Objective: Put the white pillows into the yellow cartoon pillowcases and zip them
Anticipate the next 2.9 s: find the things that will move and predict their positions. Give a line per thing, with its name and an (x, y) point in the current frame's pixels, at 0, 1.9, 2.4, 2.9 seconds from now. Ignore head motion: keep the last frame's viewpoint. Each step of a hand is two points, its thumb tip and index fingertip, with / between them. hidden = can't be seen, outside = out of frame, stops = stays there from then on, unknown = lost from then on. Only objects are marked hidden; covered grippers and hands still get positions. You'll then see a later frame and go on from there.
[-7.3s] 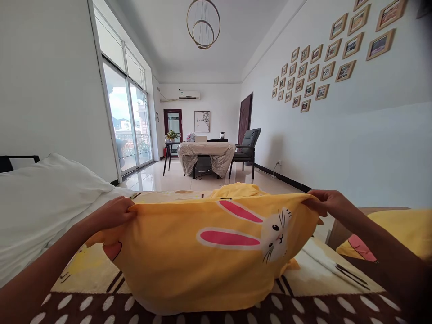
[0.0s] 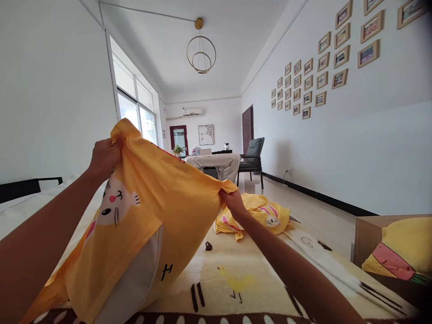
pillow in yellow bunny pillowcase: (135, 232) hidden (191, 220) hidden

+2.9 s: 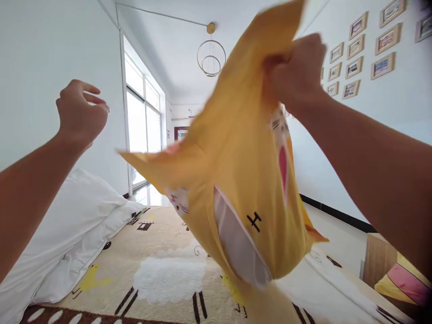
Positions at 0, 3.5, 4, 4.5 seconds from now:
pillow in yellow bunny pillowcase: hidden (175, 262) (199, 210) (184, 264)
left hand: (109, 107)/(107, 92) (108, 221)/(110, 222) unknown

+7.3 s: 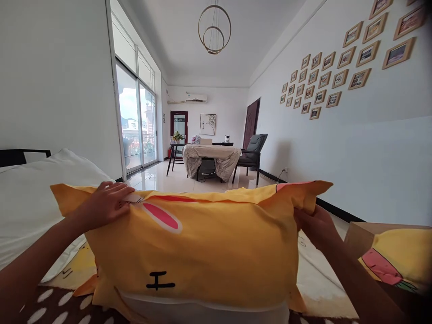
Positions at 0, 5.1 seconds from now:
pillow in yellow bunny pillowcase: (196, 254) (199, 198)
left hand: (129, 203)/(133, 196) (142, 91)/(133, 88)
right hand: (289, 208)/(291, 205) (270, 153)/(278, 142)

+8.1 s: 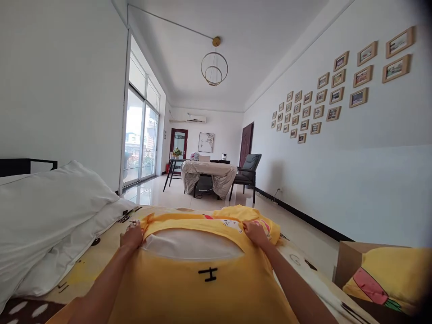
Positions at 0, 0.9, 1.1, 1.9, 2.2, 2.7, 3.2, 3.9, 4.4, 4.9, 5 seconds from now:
pillow in yellow bunny pillowcase: (196, 270) (194, 270) (201, 272) (198, 294) (189, 293) (191, 276) (191, 300) (200, 298) (208, 292) (192, 275) (196, 270)
right hand: (241, 225)/(243, 228) (227, 229)/(239, 232) (234, 220)/(242, 222) (242, 229)/(246, 236) (233, 263)/(247, 262) (236, 234)/(252, 244) (234, 273)/(246, 285) (248, 286)/(259, 303) (246, 241)/(259, 257) (230, 254)/(234, 269) (233, 253)/(237, 269)

